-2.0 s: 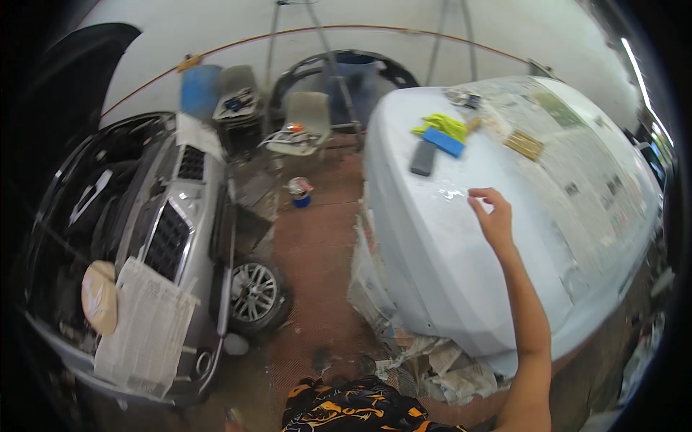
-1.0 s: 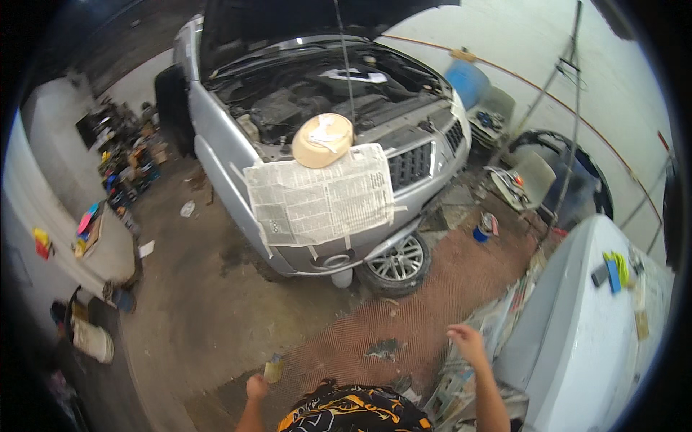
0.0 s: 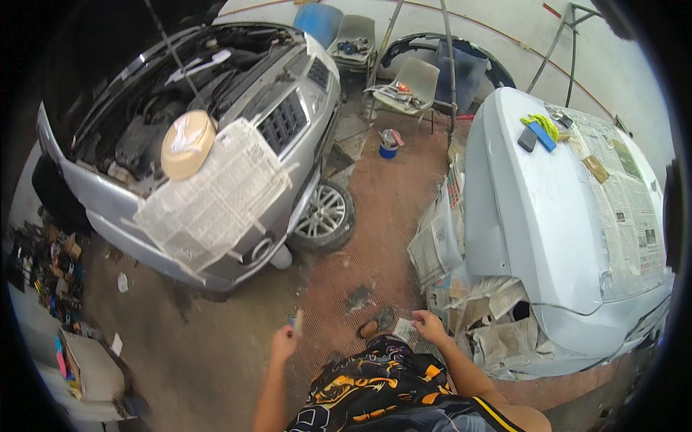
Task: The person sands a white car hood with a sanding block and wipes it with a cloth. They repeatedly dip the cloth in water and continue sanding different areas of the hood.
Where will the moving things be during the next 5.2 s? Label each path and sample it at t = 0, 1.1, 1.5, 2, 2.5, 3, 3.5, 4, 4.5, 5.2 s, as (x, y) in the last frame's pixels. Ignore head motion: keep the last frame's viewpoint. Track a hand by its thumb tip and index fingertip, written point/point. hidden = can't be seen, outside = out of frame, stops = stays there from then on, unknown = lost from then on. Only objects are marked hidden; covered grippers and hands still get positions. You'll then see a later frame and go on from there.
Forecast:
yellow-brown sandpaper sheet: (296, 322) (483, 259) (486, 304) (452, 312) (497, 294) (497, 327) (500, 319) (501, 311) (501, 332) (497, 316)
blue sanding block: (542, 136) (542, 136) (542, 136) (541, 144) (555, 186) (528, 289) (529, 298) (533, 293) (523, 305) (509, 315)
dark gray sanding block: (528, 138) (528, 138) (534, 153) (544, 163) stops
left hand: (299, 338)/(295, 336) (516, 148)/(515, 140) (533, 168)/(537, 153) (536, 152)/(545, 143) (558, 172)/(564, 190) (514, 303)/(534, 305) (515, 308)/(534, 311) (515, 306)/(534, 309) (509, 314)/(535, 312) (482, 306)/(502, 309)
right hand: (411, 323)/(414, 313) (474, 267)/(480, 265) (486, 304)/(485, 308) (454, 319)/(456, 329) (493, 297)/(496, 305) (501, 322)/(505, 323) (508, 330)/(515, 327) (509, 319)/(517, 326) (502, 318)/(509, 333) (492, 336)/(497, 354)

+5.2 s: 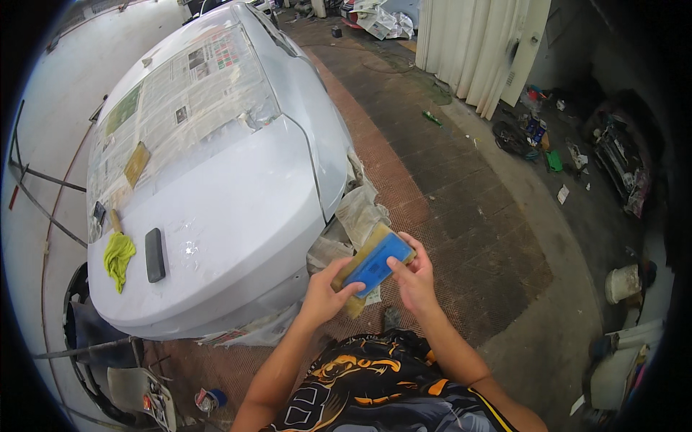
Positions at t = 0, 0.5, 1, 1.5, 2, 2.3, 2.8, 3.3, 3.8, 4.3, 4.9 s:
yellow-brown sandpaper sheet: (363, 262) (350, 279) (339, 317) (384, 299) (484, 274) (509, 283) (520, 285) (518, 264) (519, 268) (515, 273) (516, 276)
blue sanding block: (377, 266) (357, 289) (350, 323) (396, 307) (496, 284) (518, 295) (518, 280) (524, 273) (516, 281) stops
left hand: (363, 287)/(352, 258) (342, 307)/(338, 275) (323, 344)/(327, 316) (366, 321)/(368, 295) (467, 284)/(466, 271) (493, 284)/(495, 271) (508, 272)/(502, 278) (519, 273)/(510, 225) (516, 277)/(505, 237) (510, 277)/(506, 254) (511, 277)/(505, 266)
right hand: (391, 258)/(398, 235) (379, 283)/(385, 261) (373, 319)/(380, 301) (417, 306)/(422, 290) (506, 290)/(510, 280) (523, 302)/(522, 288) (518, 294)/(515, 287) (512, 292)/(507, 280) (519, 278)/(520, 265) (521, 278)/(521, 267) (512, 285)/(512, 277)

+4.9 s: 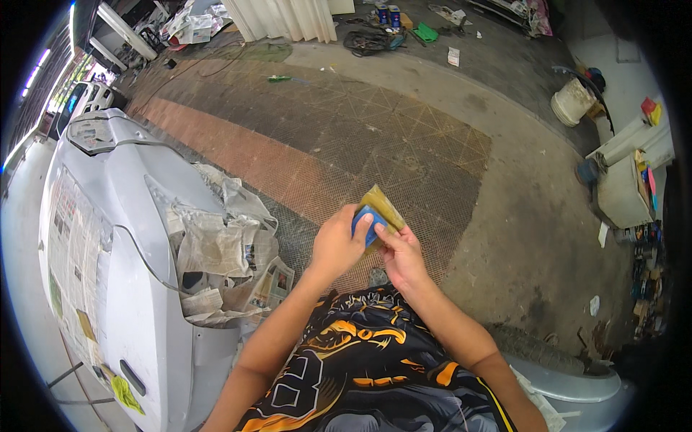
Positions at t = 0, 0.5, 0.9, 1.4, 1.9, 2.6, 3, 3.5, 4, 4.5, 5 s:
yellow-brown sandpaper sheet: (381, 211) (378, 208) (362, 221) (358, 248) (355, 231) (369, 205) (377, 198) (368, 199) (368, 201) (362, 207) (371, 213)
blue sanding block: (363, 228) (362, 223) (336, 235) (336, 241) (324, 240) (361, 229) (363, 220) (361, 224) (361, 225) (364, 213) (369, 225)
left hand: (369, 220)/(358, 210) (369, 211)/(356, 209) (350, 221)/(343, 213) (358, 236)/(350, 223) (343, 229)/(332, 222) (367, 219)/(342, 196) (367, 241)/(345, 203) (367, 244)/(344, 208) (366, 242)/(345, 206) (351, 232)/(349, 221) (356, 245)/(353, 231)
right hand: (379, 227)/(382, 211) (377, 223)/(381, 206) (414, 201)/(415, 179) (365, 220)/(366, 214) (384, 214)/(386, 198) (368, 222)/(368, 213) (368, 216)/(370, 205) (364, 216)/(363, 209) (365, 213)/(363, 202) (374, 195)/(369, 188) (379, 200)/(377, 192)

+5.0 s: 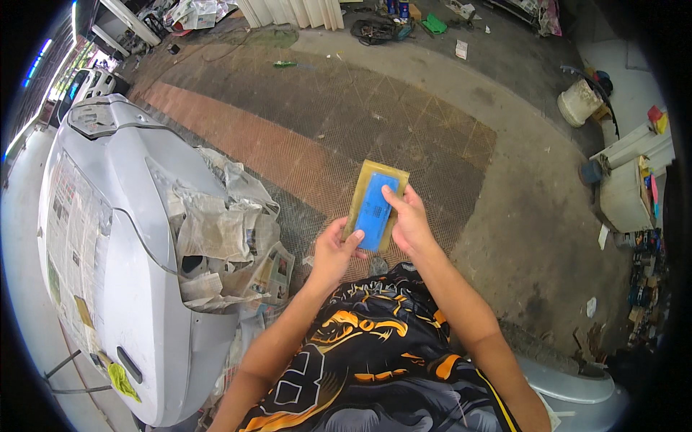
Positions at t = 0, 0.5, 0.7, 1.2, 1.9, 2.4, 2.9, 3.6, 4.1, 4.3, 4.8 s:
yellow-brown sandpaper sheet: (377, 200) (388, 193) (390, 195) (412, 187) (369, 121) (303, 68) (243, 85) (228, 140) (257, 208) (287, 241) (302, 249)
blue sanding block: (375, 212) (383, 205) (386, 205) (407, 197) (369, 134) (305, 75) (252, 84) (246, 126) (269, 194) (293, 221) (288, 231)
left hand: (361, 232)/(358, 217) (380, 246)/(359, 208) (386, 240)/(361, 206) (401, 234)/(380, 196) (361, 151)/(364, 149) (302, 89)/(304, 88) (265, 89)/(260, 96) (271, 106)/(252, 107) (300, 173)/(294, 203) (309, 210)/(308, 235) (328, 258)/(331, 280)
right hand: (385, 187)/(384, 179) (401, 182)/(399, 177) (404, 181)/(402, 178) (422, 178)/(423, 171) (372, 112)/(377, 107) (303, 57)/(305, 59) (237, 75)/(234, 81) (233, 131)/(233, 148) (239, 197)/(234, 214) (272, 232)/(263, 250) (290, 253)/(295, 264)

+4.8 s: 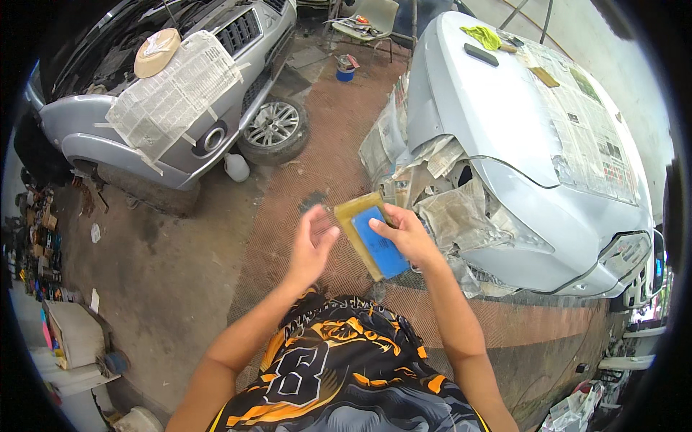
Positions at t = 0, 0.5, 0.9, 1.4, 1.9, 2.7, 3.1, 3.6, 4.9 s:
yellow-brown sandpaper sheet: (362, 230) (387, 252) (382, 251) (391, 266) (397, 272) (403, 236) (401, 254) (411, 265) (345, 318)
blue sanding block: (381, 242) (414, 253) (410, 251) (414, 260) (415, 265) (408, 267) (400, 271) (412, 277) (352, 331)
left hand: (337, 231)/(329, 211) (384, 220)/(382, 218) (391, 221)/(389, 220) (398, 230)/(395, 228) (403, 234)/(398, 232) (409, 274)/(401, 247) (412, 290)/(400, 261) (417, 306)/(416, 275) (344, 341)/(325, 326)
right hand: (370, 223)/(365, 215) (396, 239)/(393, 229) (400, 240)/(398, 226) (406, 244)/(406, 232) (405, 246)/(409, 237) (418, 242)/(420, 238) (407, 259)/(401, 255) (423, 263)/(412, 261) (364, 309)/(354, 305)

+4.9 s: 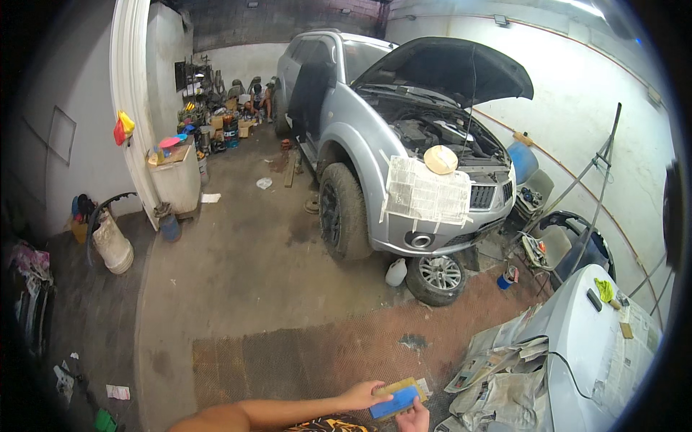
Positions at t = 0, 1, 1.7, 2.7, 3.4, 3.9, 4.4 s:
yellow-brown sandpaper sheet: (400, 391) (414, 380) (443, 402) (470, 377) (451, 377) (431, 377) (398, 386)
blue sanding block: (394, 403) (402, 391) (424, 409) (450, 389) (434, 389) (402, 384) (364, 384)
left hand: (392, 398)/(382, 384) (389, 391)/(399, 375) (414, 423)/(422, 399) (452, 406)/(466, 375) (444, 388)/(444, 366) (426, 379)/(422, 370) (390, 381)/(389, 374)
right hand: (415, 398)/(408, 392) (424, 389)/(426, 380) (446, 410)/(447, 403) (469, 386)/(463, 381) (451, 388)/(446, 380) (427, 402)/(426, 393) (400, 377)/(404, 371)

